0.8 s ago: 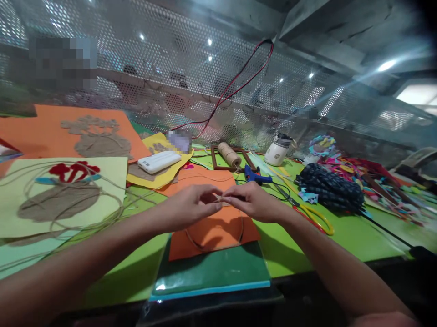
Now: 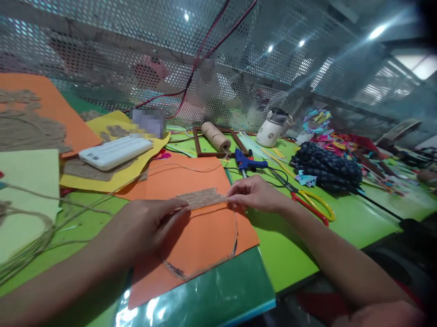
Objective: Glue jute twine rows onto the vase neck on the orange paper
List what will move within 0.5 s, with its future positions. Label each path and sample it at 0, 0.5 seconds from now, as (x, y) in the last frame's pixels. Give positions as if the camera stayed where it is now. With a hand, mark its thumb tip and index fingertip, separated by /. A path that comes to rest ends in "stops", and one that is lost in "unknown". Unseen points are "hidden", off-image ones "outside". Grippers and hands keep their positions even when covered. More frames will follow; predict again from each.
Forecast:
left hand: (184, 210)/(188, 212) (173, 207)/(178, 212)

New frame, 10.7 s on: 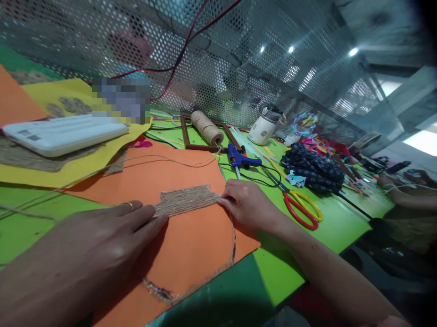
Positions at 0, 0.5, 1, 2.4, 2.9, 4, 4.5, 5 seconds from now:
short jute twine strand: (190, 208) (191, 207) (192, 206) (187, 206) (187, 205) (180, 208) (183, 207) (193, 205)
right hand: (218, 200)/(224, 207) (219, 201)/(226, 204) (220, 202)/(221, 199) (207, 200)/(218, 205) (207, 200)/(219, 205) (193, 204)/(215, 207) (199, 202)/(217, 202) (221, 182)/(233, 184)

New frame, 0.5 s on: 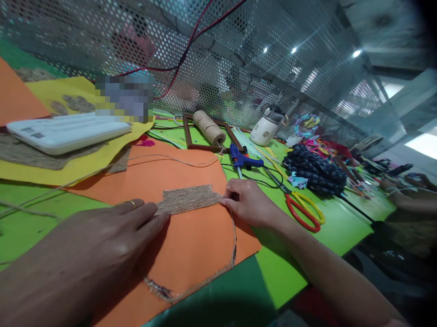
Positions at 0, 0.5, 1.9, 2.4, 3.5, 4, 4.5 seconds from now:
short jute twine strand: (193, 207) (194, 206) (190, 206) (189, 205) (182, 208) (185, 207) (195, 205)
left hand: (132, 241)/(155, 233) (134, 236)/(152, 237) (143, 228)/(150, 232) (150, 222)/(153, 231) (152, 225)/(152, 232) (147, 230)/(150, 235) (144, 229)/(149, 234)
right hand: (221, 201)/(228, 205) (222, 202)/(224, 200) (209, 200)/(220, 205) (209, 200)/(221, 206) (195, 204)/(217, 207) (201, 202)/(219, 203) (223, 182)/(235, 184)

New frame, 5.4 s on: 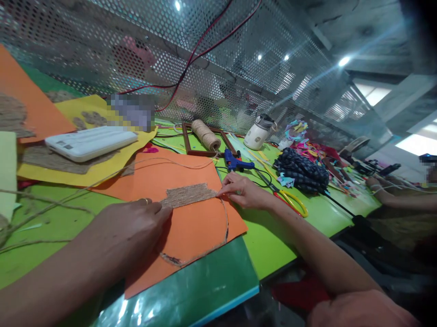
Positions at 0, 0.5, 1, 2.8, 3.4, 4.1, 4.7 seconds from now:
short jute twine strand: (194, 201) (193, 200) (193, 199) (176, 209) (173, 211) stops
left hand: (154, 223)/(156, 229) (151, 226)/(156, 230) (154, 222)/(158, 230) (127, 232)/(140, 235) (136, 228)/(143, 232) (139, 225)/(140, 234) (134, 226)/(141, 231)
right hand: (222, 196)/(215, 199) (224, 194)/(216, 200) (226, 196)/(218, 199) (191, 216)/(183, 215) (190, 216)/(180, 216) (190, 215)/(180, 214) (189, 217)/(172, 215)

